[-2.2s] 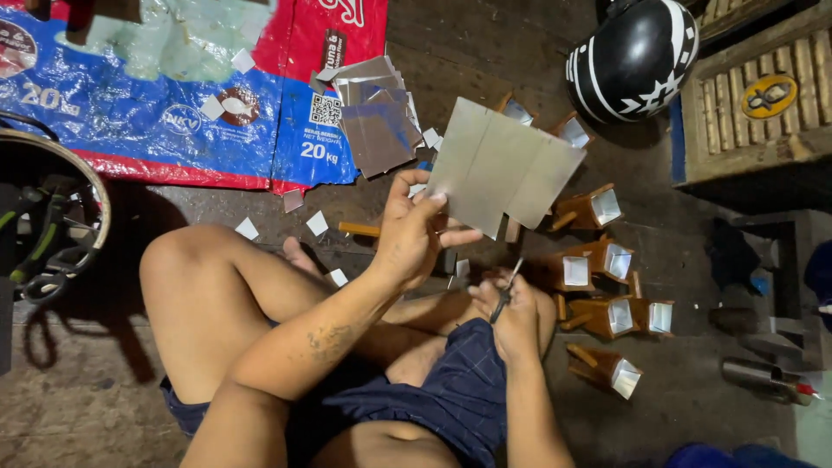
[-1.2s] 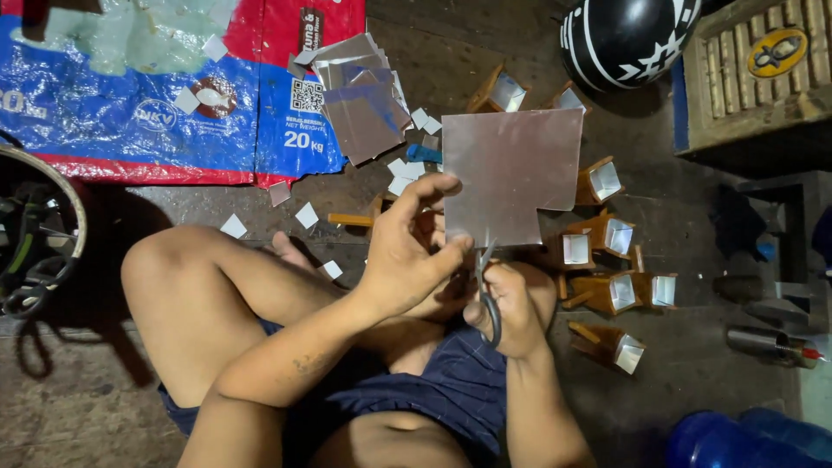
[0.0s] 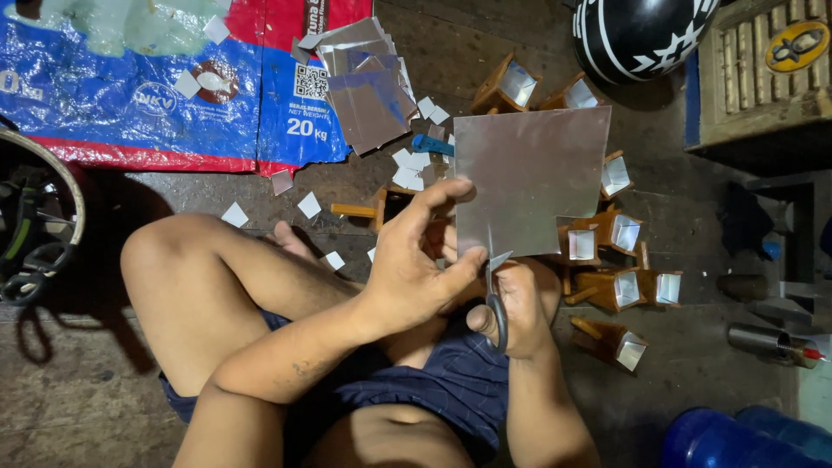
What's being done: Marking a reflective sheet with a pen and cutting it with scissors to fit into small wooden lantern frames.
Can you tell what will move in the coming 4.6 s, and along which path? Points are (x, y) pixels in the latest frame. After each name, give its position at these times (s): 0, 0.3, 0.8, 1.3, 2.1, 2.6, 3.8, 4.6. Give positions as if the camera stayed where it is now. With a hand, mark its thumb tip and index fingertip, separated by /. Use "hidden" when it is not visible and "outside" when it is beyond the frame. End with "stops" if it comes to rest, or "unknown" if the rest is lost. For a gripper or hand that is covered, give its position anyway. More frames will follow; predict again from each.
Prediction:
reflective silver sheet: (526, 181) (526, 180) (526, 178) (527, 178) (524, 180) (458, 151) (466, 157) (469, 163)
black-handled scissors: (493, 294) (492, 294) (491, 291) (490, 288) (486, 287) (467, 294) (481, 280) (483, 287)
left hand: (476, 253)/(464, 187) (477, 253)/(464, 190) (478, 254)/(463, 186) (477, 253)/(459, 186) (477, 251)/(462, 192) (457, 214)/(440, 181) (470, 228)/(446, 190) (468, 232)/(450, 197)
right hand: (477, 326)/(453, 258) (478, 322)/(450, 258) (457, 329)/(460, 290) (448, 326)/(459, 285) (431, 313)/(447, 284) (430, 324)/(432, 283) (440, 292)/(445, 277) (469, 316)/(453, 236)

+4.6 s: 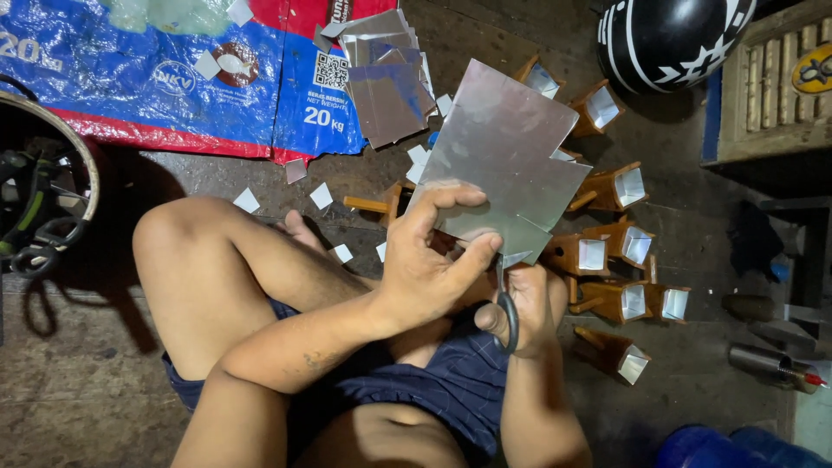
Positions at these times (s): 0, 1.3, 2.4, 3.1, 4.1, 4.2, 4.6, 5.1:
reflective silver sheet: (499, 165) (504, 163) (505, 161) (508, 177) (519, 155) (531, 167) (534, 181) (536, 185)
black-handled scissors: (503, 291) (498, 290) (498, 284) (581, 295) (493, 287) (494, 286) (499, 289) (503, 295)
left hand: (493, 235)/(477, 198) (493, 240)/(478, 201) (494, 238)/(476, 191) (479, 228)/(458, 163) (470, 213)/(438, 156) (479, 220)/(441, 151) (488, 242)/(484, 177) (489, 246)/(486, 176)
right hand: (488, 320)/(474, 238) (450, 314)/(458, 276) (441, 302)/(460, 261) (539, 244)/(587, 269) (456, 315)/(451, 266) (461, 311)/(457, 273) (476, 313)/(461, 239) (462, 316)/(452, 272)

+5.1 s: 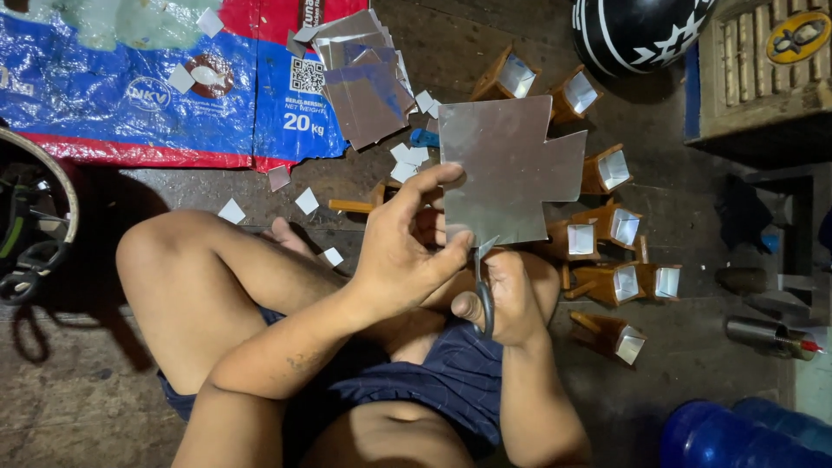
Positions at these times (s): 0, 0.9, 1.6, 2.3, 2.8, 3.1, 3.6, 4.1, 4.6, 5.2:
reflective silver sheet: (504, 170) (508, 168) (499, 168) (500, 172) (468, 162) (459, 151) stops
black-handled scissors: (480, 281) (479, 282) (477, 279) (483, 280) (471, 298) (471, 270) (469, 275) (470, 274) (468, 268) (467, 264)
left hand: (464, 234)/(455, 165) (470, 243)/(460, 173) (474, 243)/(453, 168) (470, 245)/(451, 176) (456, 209)/(454, 180) (446, 224)/(451, 181) (466, 226)/(457, 176) (466, 226)/(456, 175) (462, 227)/(451, 174) (462, 230)/(449, 173)
right hand: (439, 304)/(431, 262) (442, 320)/(446, 277) (432, 315)/(449, 292) (429, 308)/(456, 299) (430, 349)/(435, 284) (436, 298)/(440, 252) (430, 307)/(433, 254) (429, 303)/(435, 258) (421, 308)/(432, 260) (415, 302)/(425, 256)

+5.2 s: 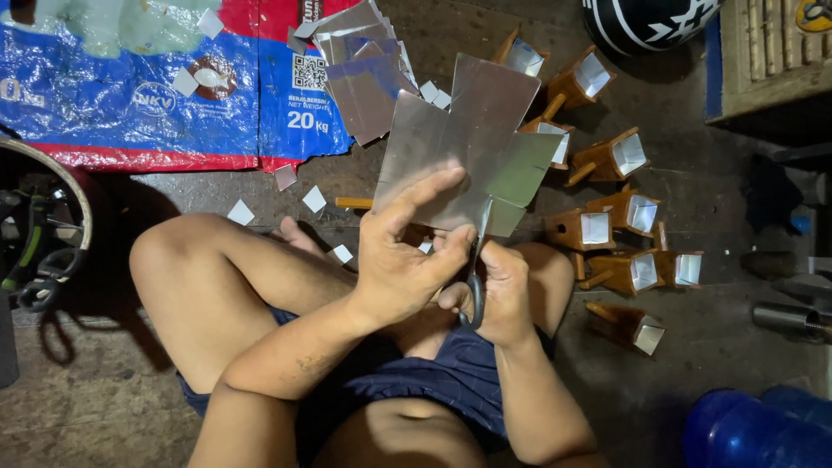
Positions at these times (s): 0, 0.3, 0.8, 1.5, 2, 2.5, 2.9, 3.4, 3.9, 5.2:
reflective silver sheet: (467, 146) (467, 147) (467, 149) (484, 164) (503, 174) (515, 198) (507, 189) (485, 129) (498, 148) (500, 154)
black-handled scissors: (476, 264) (475, 266) (476, 267) (487, 260) (567, 272) (567, 265) (585, 266) (519, 257) (475, 259) (474, 272)
left hand: (469, 230)/(454, 171) (472, 228)/(456, 169) (468, 240)/(458, 178) (464, 234)/(444, 167) (468, 227)/(460, 169) (468, 232)/(469, 181) (470, 231)/(444, 152) (427, 179)/(397, 118) (448, 209)/(428, 141) (456, 229)/(436, 156)
right hand: (423, 303)/(433, 255) (424, 301)/(434, 252) (432, 302)/(439, 257) (443, 276)/(469, 259) (521, 237)/(565, 245) (515, 239)/(556, 243) (543, 247)/(589, 236) (489, 282)/(486, 246) (432, 297)/(437, 239) (425, 314)/(424, 248)

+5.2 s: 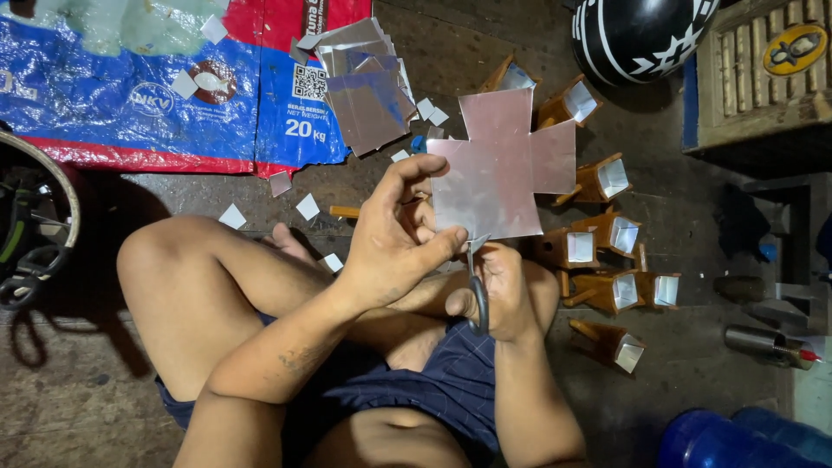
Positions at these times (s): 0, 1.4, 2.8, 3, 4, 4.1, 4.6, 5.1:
reflective silver sheet: (499, 165) (508, 166) (472, 173) (467, 158) stops
left hand: (456, 234)/(439, 165) (458, 234)/(441, 165) (437, 203)/(424, 145) (438, 201)/(424, 152) (465, 229)/(450, 176) (465, 229)/(451, 175) (467, 233)/(457, 180) (468, 236)/(459, 184)
right hand: (427, 312)/(425, 251) (433, 316)/(441, 278) (420, 316)/(437, 272) (430, 323)/(439, 270) (425, 305)/(425, 252) (427, 304)/(427, 254) (438, 309)/(431, 266) (432, 313)/(435, 269)

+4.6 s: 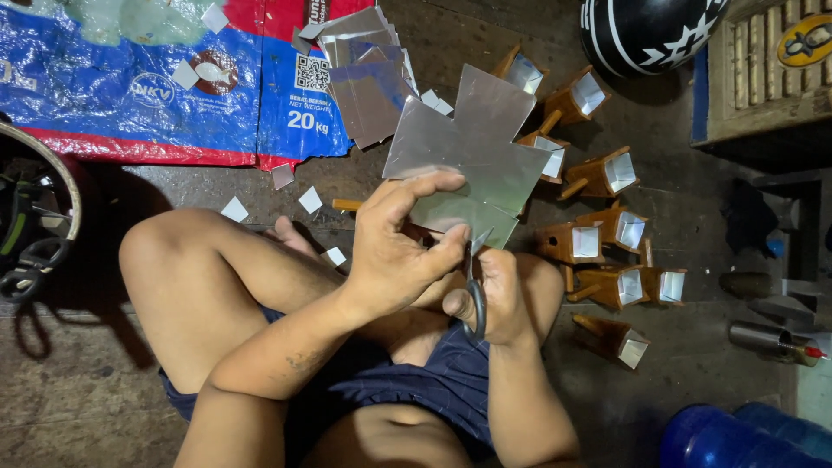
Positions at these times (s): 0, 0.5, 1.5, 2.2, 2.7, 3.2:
reflective silver sheet: (468, 156) (469, 157) (474, 157) (486, 176) (492, 165) (426, 126)
black-handled scissors: (472, 282) (470, 279) (471, 272) (558, 261) (523, 270) hidden
left hand: (470, 230)/(460, 177) (471, 233)/(462, 180) (473, 233)/(464, 181) (472, 237)/(446, 169) (469, 230)/(430, 155) (408, 168)/(343, 90)
right hand: (440, 306)/(433, 263) (434, 310)/(437, 265) (426, 302)/(440, 249) (513, 234)/(550, 246) (520, 236)/(524, 256) (464, 208)/(491, 194)

